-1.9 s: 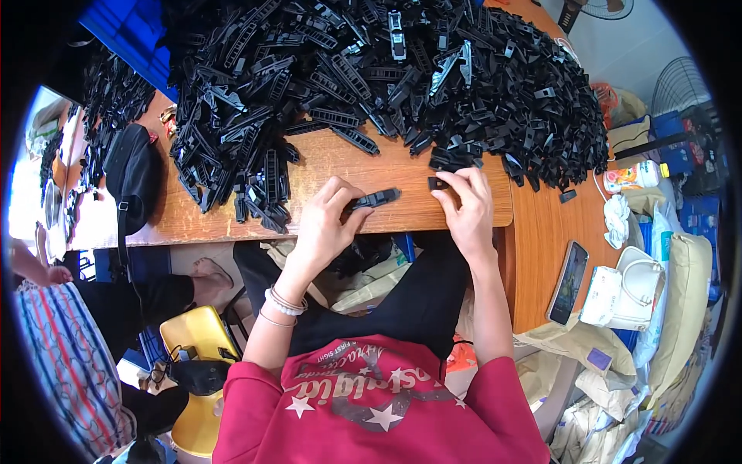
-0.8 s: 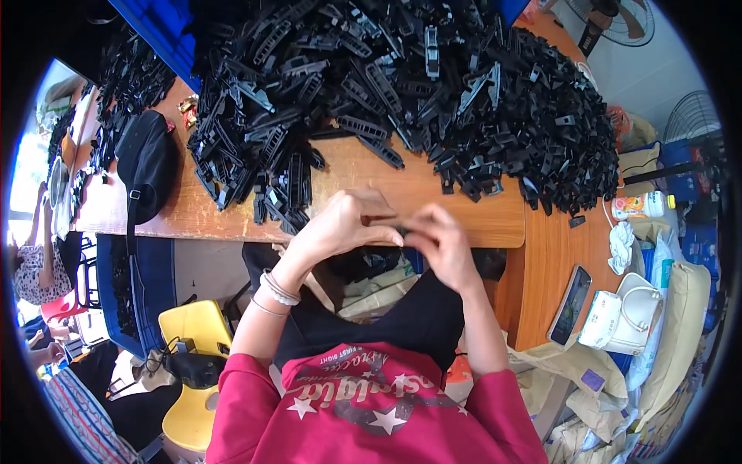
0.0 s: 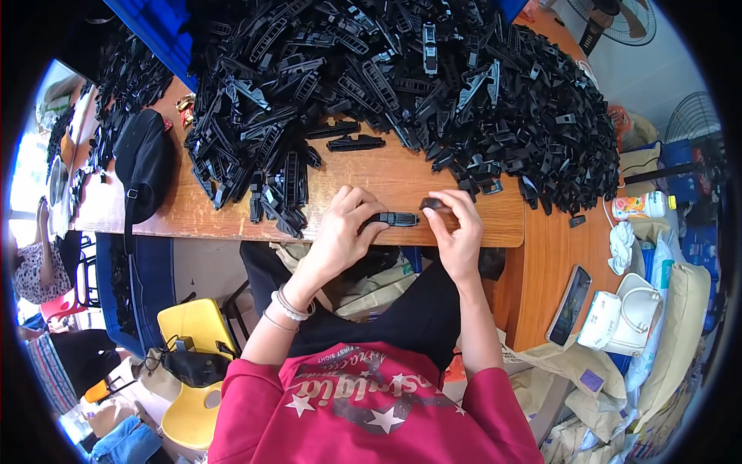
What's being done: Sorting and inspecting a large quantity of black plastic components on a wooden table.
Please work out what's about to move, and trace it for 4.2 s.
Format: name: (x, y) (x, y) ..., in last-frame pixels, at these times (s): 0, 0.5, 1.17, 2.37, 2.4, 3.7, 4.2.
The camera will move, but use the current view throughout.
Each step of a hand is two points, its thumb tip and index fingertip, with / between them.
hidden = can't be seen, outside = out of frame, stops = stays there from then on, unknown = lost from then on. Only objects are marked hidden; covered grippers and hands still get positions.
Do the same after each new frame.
small black plastic clip: (432, 203) (415, 219) hidden hidden hidden hidden hidden
long black plastic base: (355, 144) (355, 144) (390, 196) (388, 218) (389, 216) hidden hidden
small black plastic clip: hidden hidden (469, 184) (406, 225) (406, 223) hidden hidden
left hand: (382, 227)/(383, 212) (381, 229)/(386, 212) (393, 201)/(388, 191) (383, 232)/(388, 215) (383, 231)/(388, 214) (386, 245)/(380, 216) (334, 186)/(322, 180)
right hand: (429, 209)/(435, 192) (419, 229)/(417, 209) (458, 192)/(471, 179) (412, 234)/(413, 215) (413, 234)/(414, 215) (412, 261)/(409, 243) (400, 193)/(403, 176)

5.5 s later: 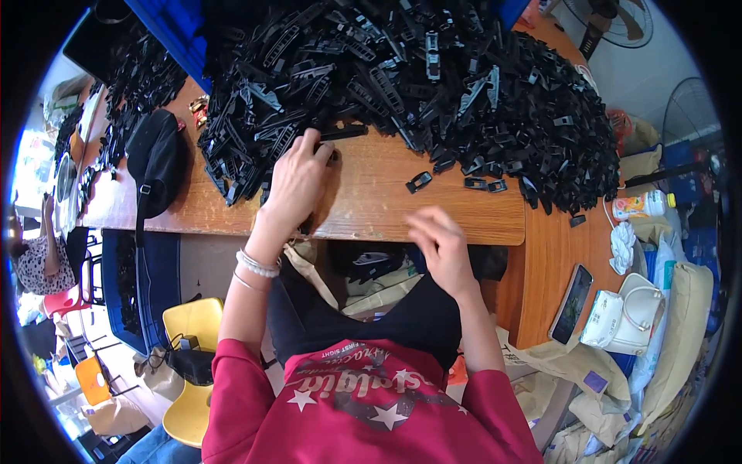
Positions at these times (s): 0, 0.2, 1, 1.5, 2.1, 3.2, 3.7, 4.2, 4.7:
small black plastic clip: (419, 182) (422, 185) (435, 195) (422, 204) hidden hidden hidden hidden hidden
long black plastic base: (328, 154) (340, 164) (400, 215) (401, 215) hidden hidden hidden hidden hidden
long black plastic base: hidden hidden (336, 146) (336, 146) (346, 147) (416, 214) (415, 217) hidden hidden
small black plastic clip: hidden hidden (474, 183) (474, 183) (474, 183) (442, 216) (435, 216) hidden hidden
left hand: (325, 167)/(328, 146) (335, 168)/(339, 149) (383, 222)/(386, 207) (383, 222)/(387, 206) (338, 155)/(343, 145) (395, 220)/(402, 206) (398, 222)/(404, 209) (417, 228)/(414, 199) (409, 207)/(407, 194)
right hand: (411, 236)/(405, 219) (423, 192)/(420, 172) (439, 203)/(434, 189) (425, 225)/(428, 209) (468, 206)/(470, 198) (443, 225)/(443, 209) (440, 227)/(443, 212) (420, 252)/(421, 236) (461, 202)/(465, 193)

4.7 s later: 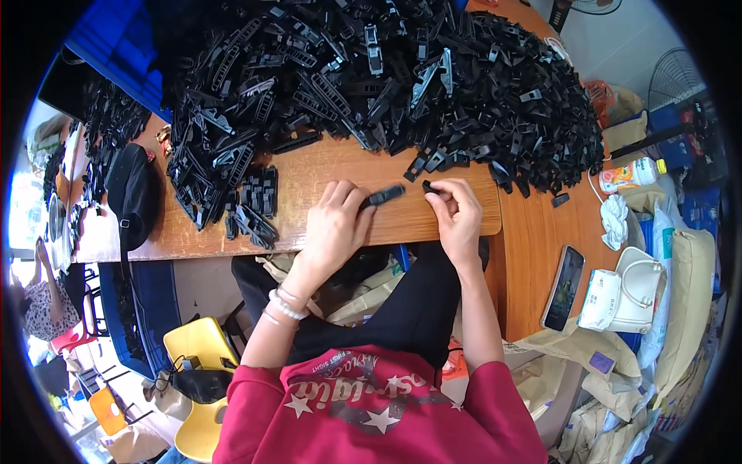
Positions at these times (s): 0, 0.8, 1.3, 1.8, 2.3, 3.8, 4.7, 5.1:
long black plastic base: (381, 196) (373, 218) hidden hidden hidden hidden hidden hidden
small black plastic clip: (431, 188) (387, 216) hidden hidden hidden hidden hidden hidden
long black plastic base: hidden (251, 231) (286, 220) (330, 211) (348, 231) hidden hidden hidden
small black plastic clip: hidden hidden (418, 167) (416, 188) (388, 218) hidden hidden hidden
long black plastic base: hidden hidden (279, 213) (305, 195) (305, 195) (346, 221) hidden hidden
long black plastic base: hidden (268, 192) (288, 184) (315, 161) (315, 161) (315, 161) (315, 161) (365, 207)
long black plastic base: hidden (256, 195) (275, 188) (291, 168) stops
long black plastic base: hidden hidden (261, 188) (271, 176) stops
long black plastic base: hidden (229, 225) (244, 201) (263, 198) stops
left hand: (373, 208)/(369, 195) (369, 229)/(371, 209) (270, 229)/(263, 212) (326, 220)/(324, 200) (351, 236)/(333, 212) (346, 228)/(342, 213) (352, 226)/(346, 208) (360, 214)/(366, 193)
right hand: (429, 195)/(432, 186) (397, 226)/(397, 209) (423, 176)/(424, 167) (422, 191)/(411, 176) (392, 230)/(391, 209) (420, 185)/(430, 167) (380, 243)/(374, 230) (409, 175)/(409, 158)

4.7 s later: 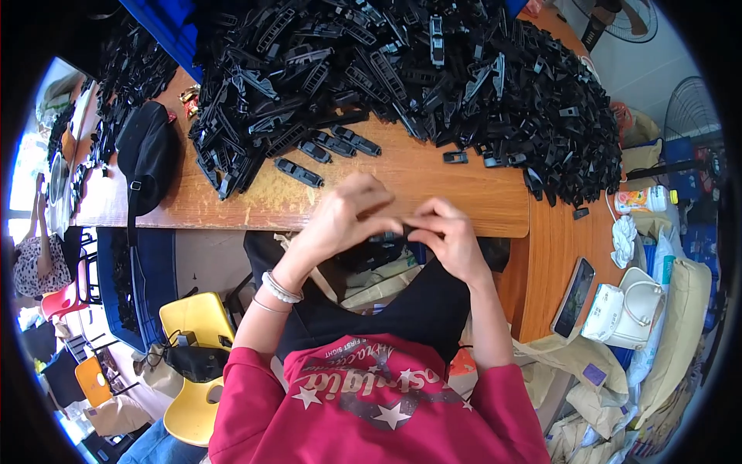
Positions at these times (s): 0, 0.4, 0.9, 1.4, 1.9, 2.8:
long black plastic base: (357, 142) (403, 194) (397, 199) (391, 239) hidden hidden
small black plastic clip: (454, 157) (450, 161) (424, 199) (411, 236) hidden hidden
long black plastic base: (334, 145) (334, 145) (334, 145) (334, 145) (400, 206) (395, 210)
small black plastic clip: hidden hidden hidden hidden (472, 162) (421, 209)
left hand: (389, 212)/(385, 193) (397, 201)/(407, 181) (383, 204)/(388, 189) (363, 188)/(363, 167) (390, 210)/(400, 194) (381, 217)/(383, 201)
right hand: (413, 233)/(409, 219) (446, 169)/(449, 151) (426, 212)/(427, 193) (419, 234)/(411, 219) (476, 168)/(479, 152) (425, 222)/(425, 202)

